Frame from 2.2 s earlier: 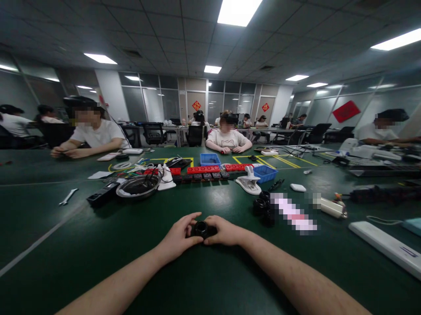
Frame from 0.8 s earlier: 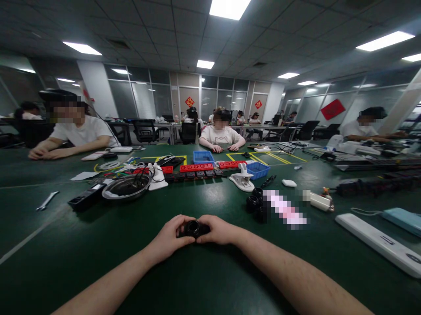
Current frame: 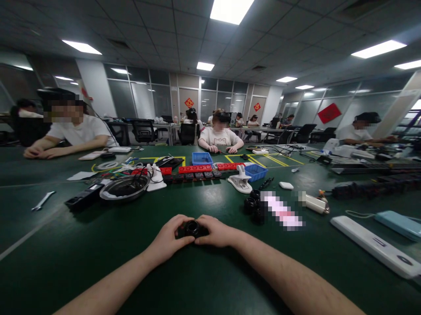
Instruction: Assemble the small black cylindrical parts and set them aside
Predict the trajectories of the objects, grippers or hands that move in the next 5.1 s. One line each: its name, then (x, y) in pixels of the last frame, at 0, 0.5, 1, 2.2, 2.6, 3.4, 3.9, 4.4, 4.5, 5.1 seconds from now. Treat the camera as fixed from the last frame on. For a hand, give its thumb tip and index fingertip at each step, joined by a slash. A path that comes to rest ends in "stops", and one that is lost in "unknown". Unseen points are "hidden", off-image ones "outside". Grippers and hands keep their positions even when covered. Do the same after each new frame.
left hand: (193, 237)/(195, 222) (192, 238)/(189, 226) (191, 243)/(195, 226) (193, 244)/(193, 228) stops
right hand: (195, 245)/(192, 229) (188, 243)/(196, 229) (196, 250)/(196, 234) (190, 253)/(195, 231) (199, 249)/(199, 237) unknown

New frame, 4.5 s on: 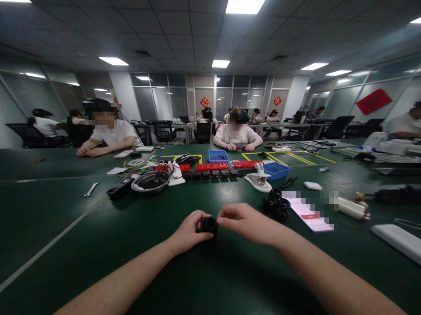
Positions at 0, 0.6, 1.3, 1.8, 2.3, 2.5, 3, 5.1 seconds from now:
black cylindrical threaded body: (209, 227) (211, 226) (211, 227) (208, 230) (206, 227) (196, 218) (113, 218) (104, 215)
black cylindrical ring cap: (210, 222) (211, 222) (211, 223) (211, 223) (216, 212) (218, 219) (217, 222) (87, 197)
left hand: (212, 234)/(211, 220) (214, 236)/(209, 220) (212, 235)/(214, 220) (215, 240)/(211, 218) (214, 237)/(208, 225) (200, 225)/(195, 214) (126, 220)/(117, 219) (97, 196)/(85, 191)
right hand: (223, 221)/(221, 221) (211, 237)/(215, 226) (215, 242)/(215, 229) (211, 235)/(211, 212) (217, 220)/(216, 206) (217, 226)/(217, 213) (217, 229)/(213, 207) (213, 219)/(211, 214)

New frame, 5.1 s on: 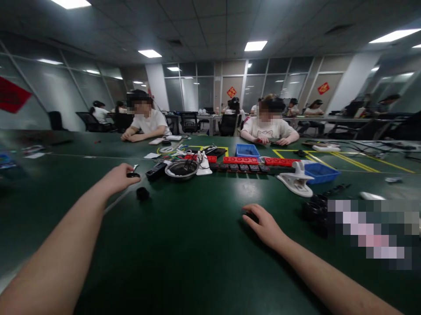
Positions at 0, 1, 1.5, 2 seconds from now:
black cylindrical ring cap: (134, 176) (145, 189) stops
right hand: (243, 216)/(240, 210) (245, 218)/(243, 210) (316, 191)/(326, 196) (263, 191)/(262, 187)

